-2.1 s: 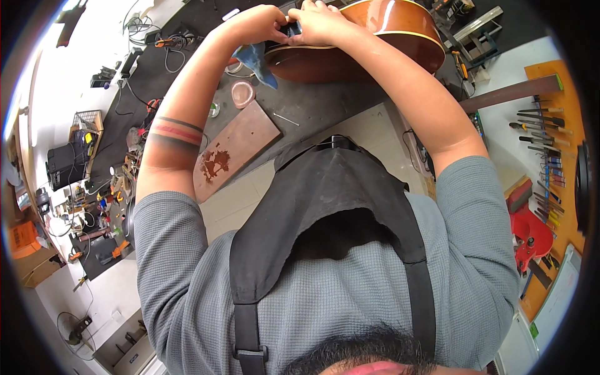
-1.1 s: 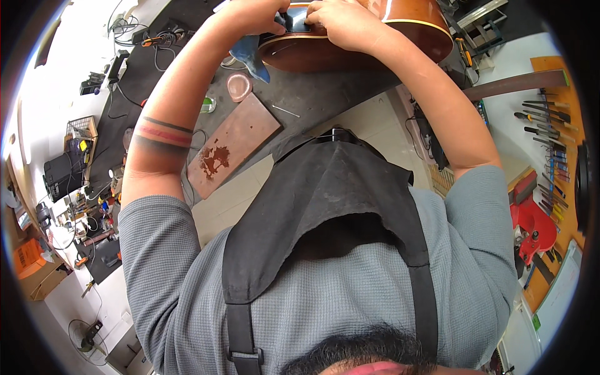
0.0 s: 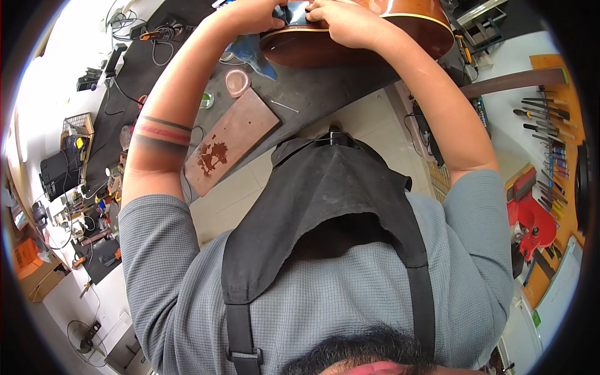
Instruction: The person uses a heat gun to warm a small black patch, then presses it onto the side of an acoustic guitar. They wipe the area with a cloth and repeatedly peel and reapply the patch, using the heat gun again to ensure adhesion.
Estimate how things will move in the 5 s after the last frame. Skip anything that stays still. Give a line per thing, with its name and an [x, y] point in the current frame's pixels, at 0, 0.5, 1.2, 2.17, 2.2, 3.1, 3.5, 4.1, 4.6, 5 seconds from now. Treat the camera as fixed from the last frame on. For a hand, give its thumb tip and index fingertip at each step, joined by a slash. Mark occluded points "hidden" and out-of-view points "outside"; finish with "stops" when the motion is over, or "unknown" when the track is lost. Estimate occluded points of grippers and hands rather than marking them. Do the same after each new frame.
small black rectangular patch: [297, 13] [297, 14] [292, 14] [291, 16] [291, 15] [291, 16] [288, 26] [297, 77] [297, 90] [290, 109]
blue cloth: [250, 54] [251, 55] [252, 60] [269, 59] [269, 59] [257, 64] [259, 74] [286, 125] [283, 131] [276, 135]
left hand: [279, 26]/[280, 9] [279, 26]/[280, 9] [281, 26]/[280, 7] [276, 30]/[274, 10] [276, 31]/[274, 10] [274, 35]/[270, 10] [277, 49]/[270, 19] [273, 79]/[277, 72] [278, 110]/[276, 97] [270, 117]/[270, 102]
right hand: [326, 27]/[314, 24] [314, 21]/[311, 5] [313, 23]/[315, 4] [316, 21]/[317, 3] [316, 21]/[317, 3] [318, 28]/outside [312, 34]/[303, 17] [313, 49]/[306, 57] [311, 95]/[303, 80] [308, 111]/[300, 100]

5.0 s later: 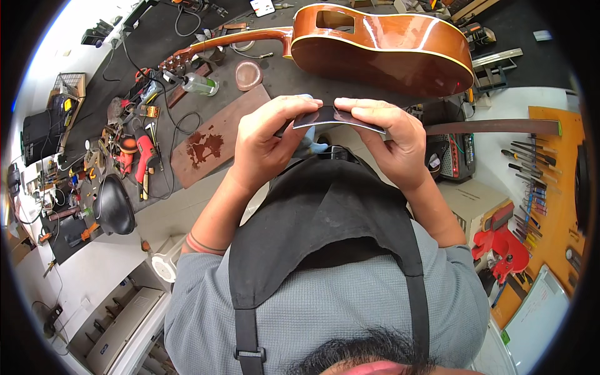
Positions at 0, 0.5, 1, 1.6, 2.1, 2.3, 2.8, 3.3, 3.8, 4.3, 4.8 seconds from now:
small black rectangular patch: [336, 117] [337, 131] [338, 130] [342, 134] [336, 134] [335, 135] [341, 137] [336, 135] [330, 133] [318, 139] [316, 55]
blue cloth: [312, 140] [294, 107] [295, 147] [304, 104] [310, 107] [310, 108] [309, 113] [308, 115] [303, 144] [317, 143] [313, 133]
left hand: [309, 120]/[316, 105] [318, 137]/[321, 123] [310, 133]/[315, 101] [319, 136]/[319, 123] [320, 136]/[313, 125] [323, 137]/[314, 129] [318, 140]/[316, 122] [314, 135]/[311, 126] [309, 130]/[310, 116] [318, 141]/[309, 131] [311, 73]/[313, 63]
right hand: [352, 123]/[354, 112] [346, 134]/[344, 120] [367, 132]/[351, 126] [360, 139]/[356, 127] [360, 139]/[357, 131] [359, 139]/[358, 131] [356, 144]/[367, 130] [350, 139]/[354, 127] [355, 149]/[350, 134] [347, 161]/[343, 150] [319, 92]/[329, 85]

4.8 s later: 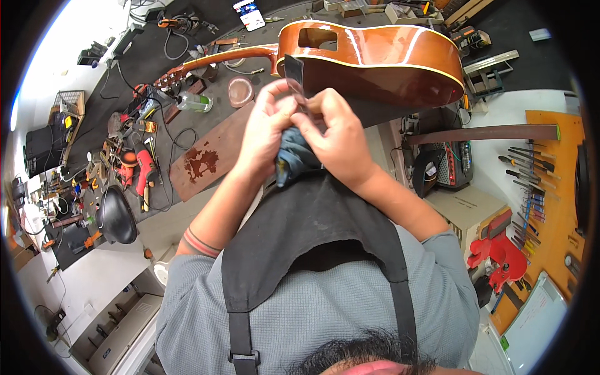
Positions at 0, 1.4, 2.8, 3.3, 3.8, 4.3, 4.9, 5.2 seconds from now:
small black rectangular patch: [295, 79] [326, 38] [314, 51] [313, 55] [312, 50] [297, 86] [305, 112] [344, 125]
blue cloth: [296, 156] [315, 117] [272, 54] [268, 53] [264, 52] [279, 76] [274, 104] [306, 109]
left hand: [292, 97]/[294, 85] [326, 71]/[329, 71] [292, 76]/[290, 39] [293, 81]/[293, 41] [290, 71]/[280, 45] [275, 101]/[274, 78] [290, 135]/[265, 136] [330, 146]/[310, 152]
right hand: [298, 118]/[308, 109] [339, 27]/[340, 24] [348, 67]/[341, 36] [346, 71]/[340, 38] [342, 65]/[338, 33] [310, 98]/[320, 68] [315, 120]/[320, 94] [348, 131]/[361, 108]

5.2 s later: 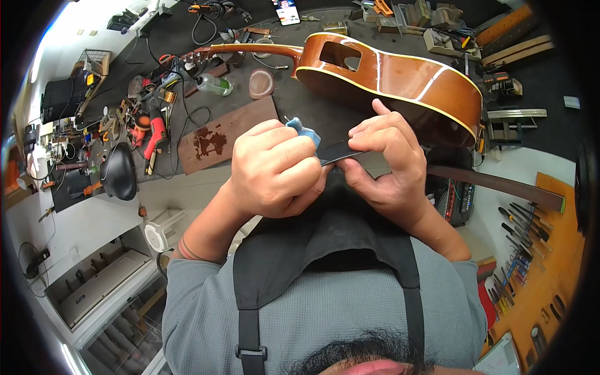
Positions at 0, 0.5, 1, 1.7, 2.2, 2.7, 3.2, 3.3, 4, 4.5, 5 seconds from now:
small black rectangular patch: [336, 156] [352, 181] [299, 188] [142, 236] [123, 251] [112, 266] [101, 267] [99, 263] [85, 245] [82, 244] [87, 258]
blue cloth: [304, 132] [281, 155] [260, 178] [132, 240] [120, 261] [115, 273] [105, 277] [103, 272] [91, 256] [84, 247] [89, 259]
left hand: [319, 171]/[296, 175] [340, 203]/[324, 184] [293, 196]/[265, 213] [153, 246]/[142, 252] [133, 257]/[128, 264] [116, 269]/[116, 275] [106, 270]/[106, 276] [105, 267]/[103, 273] [88, 247]/[88, 252] [85, 246]/[83, 248] [90, 260]/[89, 262]
right hand: [339, 161]/[355, 145] [358, 197]/[377, 181] [303, 188]/[321, 177] [148, 235]/[134, 228] [126, 251]/[115, 246] [113, 265]/[105, 262] [102, 265]/[95, 264] [100, 260]/[94, 260] [86, 244]/[83, 243] [84, 242]/[80, 243] [88, 255]/[84, 257]

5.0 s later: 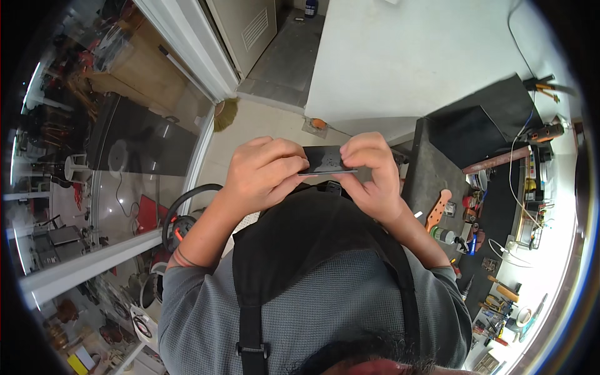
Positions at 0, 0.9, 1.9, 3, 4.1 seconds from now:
small black rectangular patch: [324, 159] [210, 64] [230, 43] [232, 36] [210, 41]
blue cloth: [311, 215] [207, 109] [222, 82] [227, 74] [238, 69]
left hand: [308, 175]/[301, 163] [196, 78]/[198, 79] [206, 44]/[214, 40] [223, 51]/[201, 37] [203, 43]/[216, 44]
right hand: [331, 170]/[347, 157] [225, 69]/[216, 47] [251, 35]/[243, 20] [252, 31]/[249, 10] [247, 58]/[233, 28]

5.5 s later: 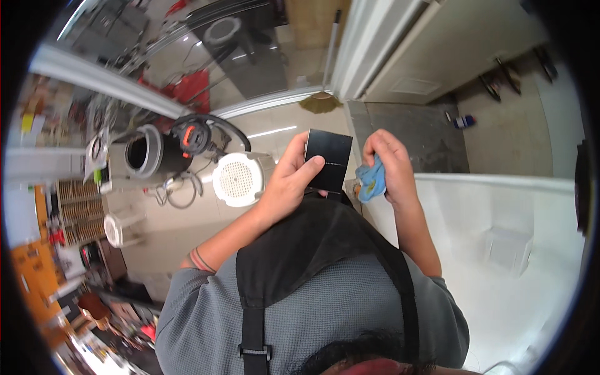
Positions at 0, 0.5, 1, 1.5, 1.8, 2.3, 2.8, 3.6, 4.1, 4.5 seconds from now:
small black rectangular patch: [327, 161] [241, 218] [146, 273] [120, 293] [98, 280] [91, 300] [88, 310] [87, 304] [88, 305] [92, 309]
blue cloth: [371, 179] [286, 227] [164, 278] [120, 275] [95, 270] [88, 289] [84, 302] [81, 292] stops
left hand: [323, 159]/[324, 138] [237, 222]/[227, 201] [143, 277]/[137, 263] [125, 297]/[117, 293] [104, 286]/[99, 287] [96, 303]/[93, 307] [92, 313]/[90, 317] [90, 307]/[89, 309] stops
right hand: [374, 135]/[371, 151] [249, 208]/[247, 202] [142, 269]/[145, 264] [109, 275]/[110, 273] [98, 275]/[94, 275] [90, 295]/[86, 295] [87, 307]/[85, 307] [86, 301]/[85, 301] [85, 302]/[87, 304] [86, 303]/[88, 305]

